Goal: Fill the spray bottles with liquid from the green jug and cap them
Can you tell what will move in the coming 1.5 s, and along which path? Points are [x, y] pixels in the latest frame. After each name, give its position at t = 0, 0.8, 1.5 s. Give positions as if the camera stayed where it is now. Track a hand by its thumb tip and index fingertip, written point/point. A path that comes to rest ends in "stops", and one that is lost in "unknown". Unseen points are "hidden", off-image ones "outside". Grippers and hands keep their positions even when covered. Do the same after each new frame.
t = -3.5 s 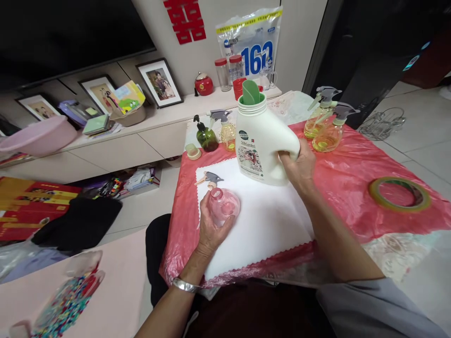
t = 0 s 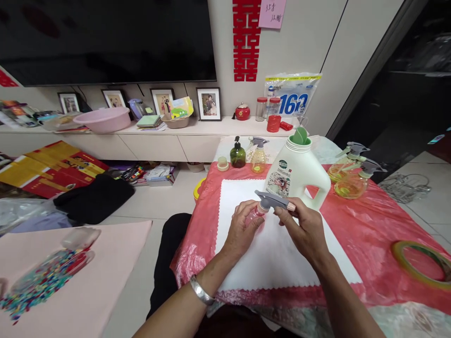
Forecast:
gray and peach trigger spray head: [272, 201] [261, 202] [256, 202]
left hand: [264, 216]/[264, 204] [256, 212]/[253, 202] [251, 207]/[253, 204]
right hand: [278, 207]/[278, 206] [263, 208]/[265, 208] [253, 206]/[248, 203]

